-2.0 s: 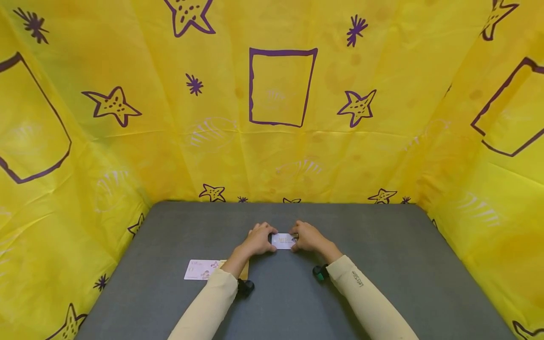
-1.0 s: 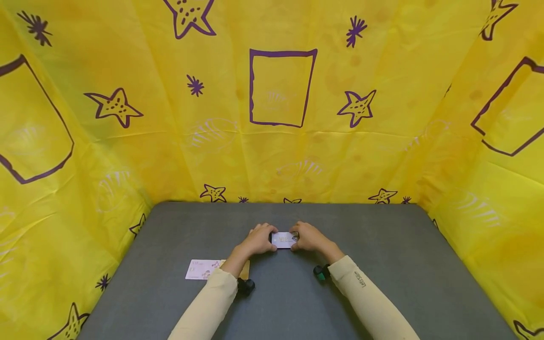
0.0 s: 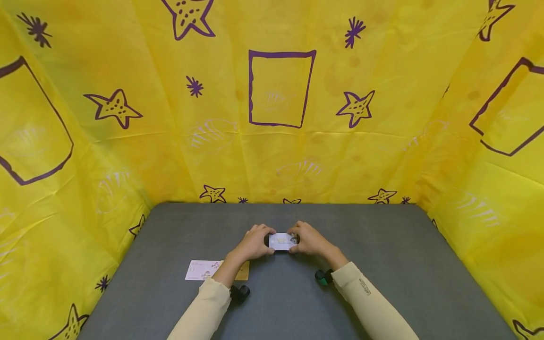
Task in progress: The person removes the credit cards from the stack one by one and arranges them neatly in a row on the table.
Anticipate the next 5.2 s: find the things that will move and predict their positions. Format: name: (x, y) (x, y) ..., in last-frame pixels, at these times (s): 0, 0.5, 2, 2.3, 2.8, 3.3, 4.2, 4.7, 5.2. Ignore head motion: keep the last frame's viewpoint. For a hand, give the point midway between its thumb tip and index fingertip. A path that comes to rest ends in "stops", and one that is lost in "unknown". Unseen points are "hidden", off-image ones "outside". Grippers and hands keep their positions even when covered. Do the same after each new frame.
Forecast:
white patterned credit card: (283, 242) (281, 243) (273, 256) (271, 259) (268, 263) (267, 267) (265, 269) stops
left hand: (272, 244) (270, 246) (260, 261) (258, 264) (255, 267) (253, 271) stops
right hand: (285, 245) (284, 247) (276, 261) (274, 264) (271, 268) (270, 272) stops

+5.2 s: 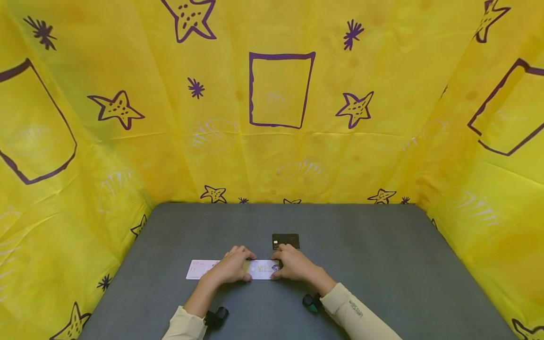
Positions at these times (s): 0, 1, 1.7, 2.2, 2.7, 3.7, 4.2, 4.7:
left hand: (250, 272) (260, 251) (268, 246) (272, 245) (275, 245) stops
right hand: (268, 272) (278, 257) (286, 246) stops

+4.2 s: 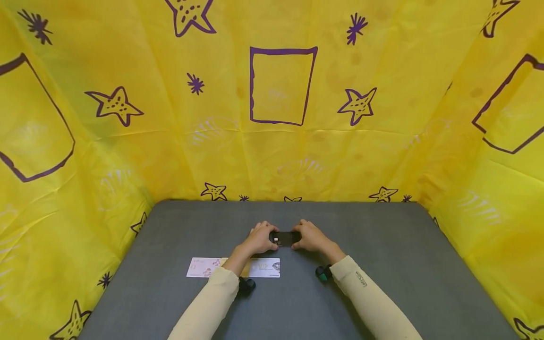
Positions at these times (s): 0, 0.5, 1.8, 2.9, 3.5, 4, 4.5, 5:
black credit card: (286, 239) (285, 239) (285, 239) (286, 243) (288, 245) (289, 247) (291, 250) (292, 253)
left hand: (276, 242) (276, 241) (274, 242) (275, 247) (277, 250) (278, 250) (280, 253) (281, 257)
right hand: (288, 242) (289, 241) (287, 242) (290, 246) (293, 248) (294, 249) (295, 252) (297, 256)

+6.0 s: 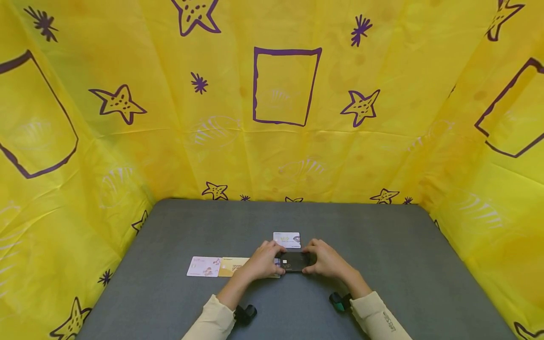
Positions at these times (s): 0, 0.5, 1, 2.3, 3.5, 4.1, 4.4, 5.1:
left hand: (283, 265) (283, 269) (282, 271) (276, 255) (277, 244) stops
right hand: (300, 265) (300, 268) (300, 270) (301, 256) (294, 245) stops

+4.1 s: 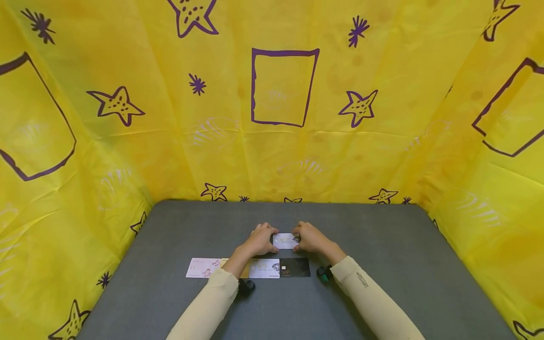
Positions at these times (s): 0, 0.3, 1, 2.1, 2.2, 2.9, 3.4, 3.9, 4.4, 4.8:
white patterned credit card: (286, 241) (286, 241) (287, 241) (287, 241) (288, 241) (293, 244) (298, 247) (303, 248) (308, 250) (313, 253)
left hand: (276, 244) (276, 244) (276, 244) (277, 243) (277, 244) (282, 248) (287, 250) (292, 251) (298, 253) (302, 256)
right hand: (289, 245) (289, 245) (290, 245) (291, 243) (291, 244) (297, 248) (302, 251) (308, 252) (314, 254) (318, 256)

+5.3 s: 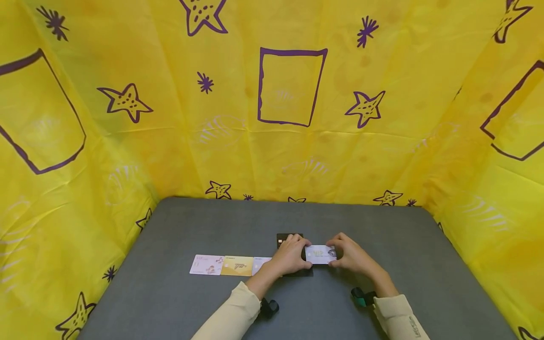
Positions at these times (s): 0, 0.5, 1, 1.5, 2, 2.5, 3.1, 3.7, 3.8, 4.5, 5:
white patterned credit card: (320, 254) (326, 260) (327, 265) stops
left hand: (309, 258) (313, 264) (315, 268) (315, 271) (315, 271) (314, 271) (301, 254) (286, 244) stops
right hand: (326, 258) (331, 264) (332, 269) (332, 272) (331, 272) (329, 267) (325, 252) (316, 241) (314, 240) (298, 241) (292, 243)

